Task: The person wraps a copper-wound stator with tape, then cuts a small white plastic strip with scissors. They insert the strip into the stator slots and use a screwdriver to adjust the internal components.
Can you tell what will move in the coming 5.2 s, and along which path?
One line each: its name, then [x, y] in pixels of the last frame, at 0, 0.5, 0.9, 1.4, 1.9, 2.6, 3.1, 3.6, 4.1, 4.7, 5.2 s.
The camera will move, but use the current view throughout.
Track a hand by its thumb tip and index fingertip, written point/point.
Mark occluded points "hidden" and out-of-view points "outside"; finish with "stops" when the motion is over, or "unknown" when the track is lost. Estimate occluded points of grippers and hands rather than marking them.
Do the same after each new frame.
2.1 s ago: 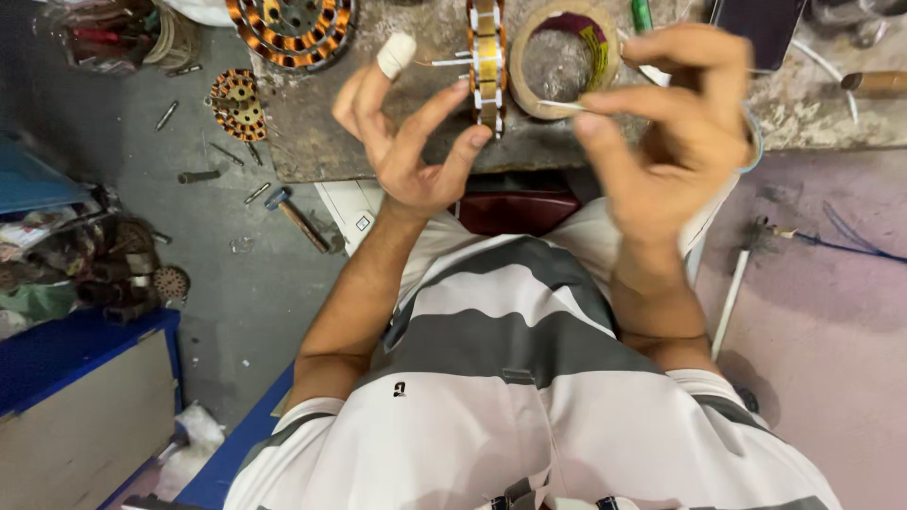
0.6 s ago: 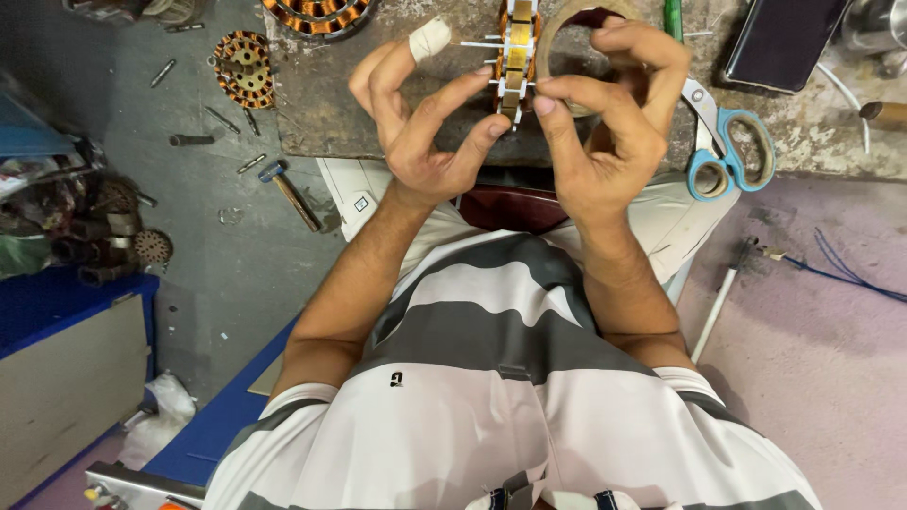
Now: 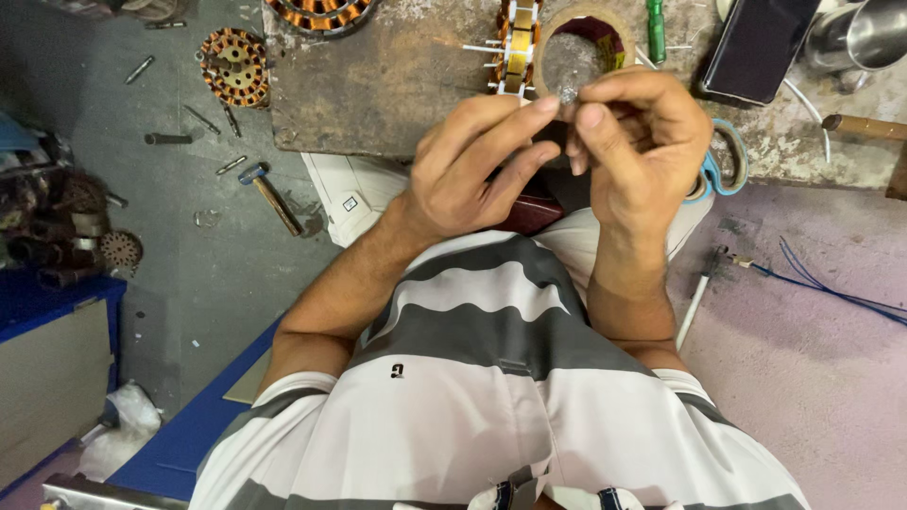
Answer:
copper-wound stator: [519, 38] [519, 38] [519, 38] [528, 54] [522, 52] [521, 55] stops
small white plastic strip: [510, 75] [510, 75] [510, 75] [530, 74] [520, 76] stops
left hand: [550, 148]/[541, 106] [532, 132]/[519, 110] [527, 141]/[512, 124] [540, 118]/[510, 37] [518, 114]/[506, 43] [518, 117]/[507, 44] [527, 129]/[524, 106] [517, 119]/[516, 107] [477, 94]/[472, 76] [486, 87]/[478, 68] [490, 83]/[483, 70]
right hand: [589, 106]/[596, 98] [548, 126]/[564, 119] [530, 143]/[547, 127] [579, 72]/[583, 73] [561, 75]/[566, 75] [557, 74]/[562, 76] [541, 127]/[565, 108] [523, 142]/[542, 126] [550, 81]/[564, 85] [553, 79]/[566, 85] [528, 78]/[544, 70]

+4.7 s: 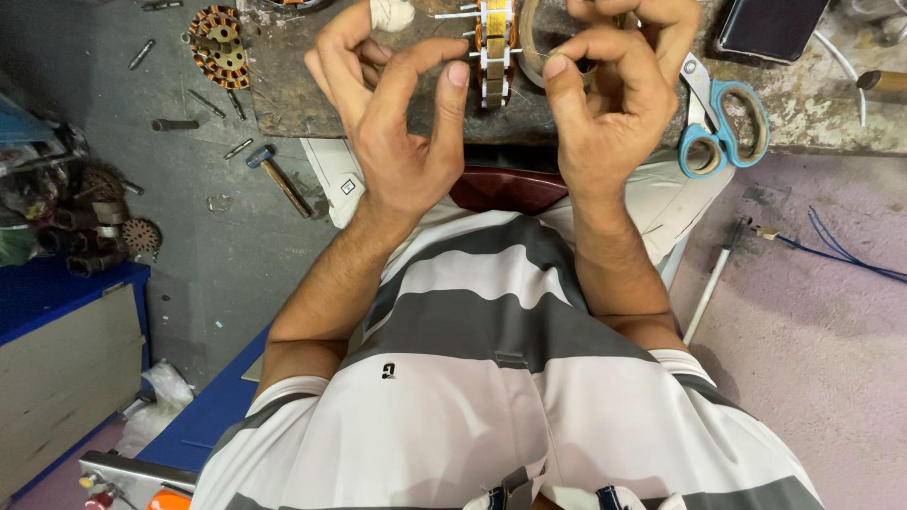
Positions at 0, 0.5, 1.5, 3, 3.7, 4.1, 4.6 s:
copper-wound stator: [495, 35] [494, 37] [494, 36] [486, 44] [496, 41] [478, 37] [575, 11]
small white plastic strip: [495, 52] [493, 54] [490, 57] [471, 68] [472, 67] [451, 79] hidden
left hand: [469, 67]/[459, 46] [474, 62]/[466, 48] [476, 66]/[461, 53] [460, 67]/[455, 55] [467, 72]/[450, 55] [470, 116]/[438, 105] [514, 76]/[502, 31]
right hand: [546, 53]/[561, 59] [516, 54]/[533, 43] [523, 56]/[541, 44] [550, 61]/[492, 37] [535, 82]/[504, 34] [479, 123]/outside [516, 89]/[681, 20]

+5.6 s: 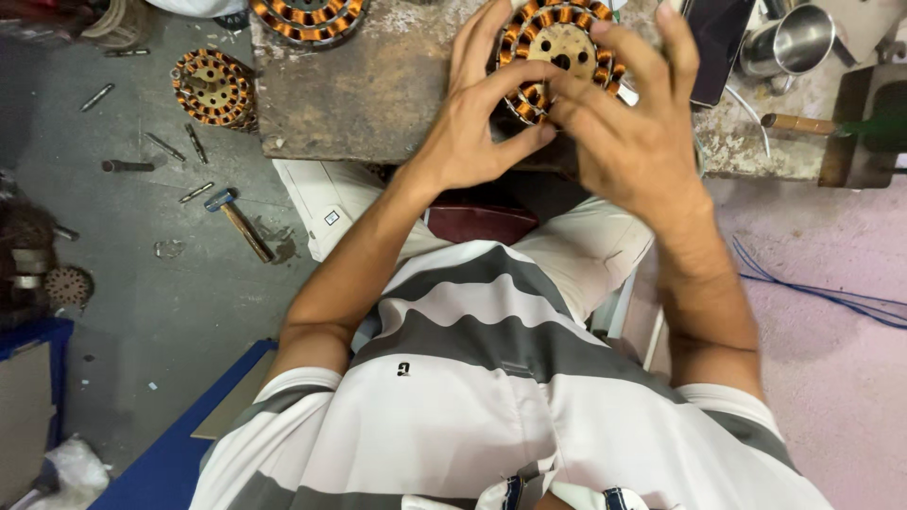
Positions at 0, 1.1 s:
copper-wound stator: [561, 60] [548, 73]
left hand: [548, 126]/[552, 73] [558, 124]/[540, 115]

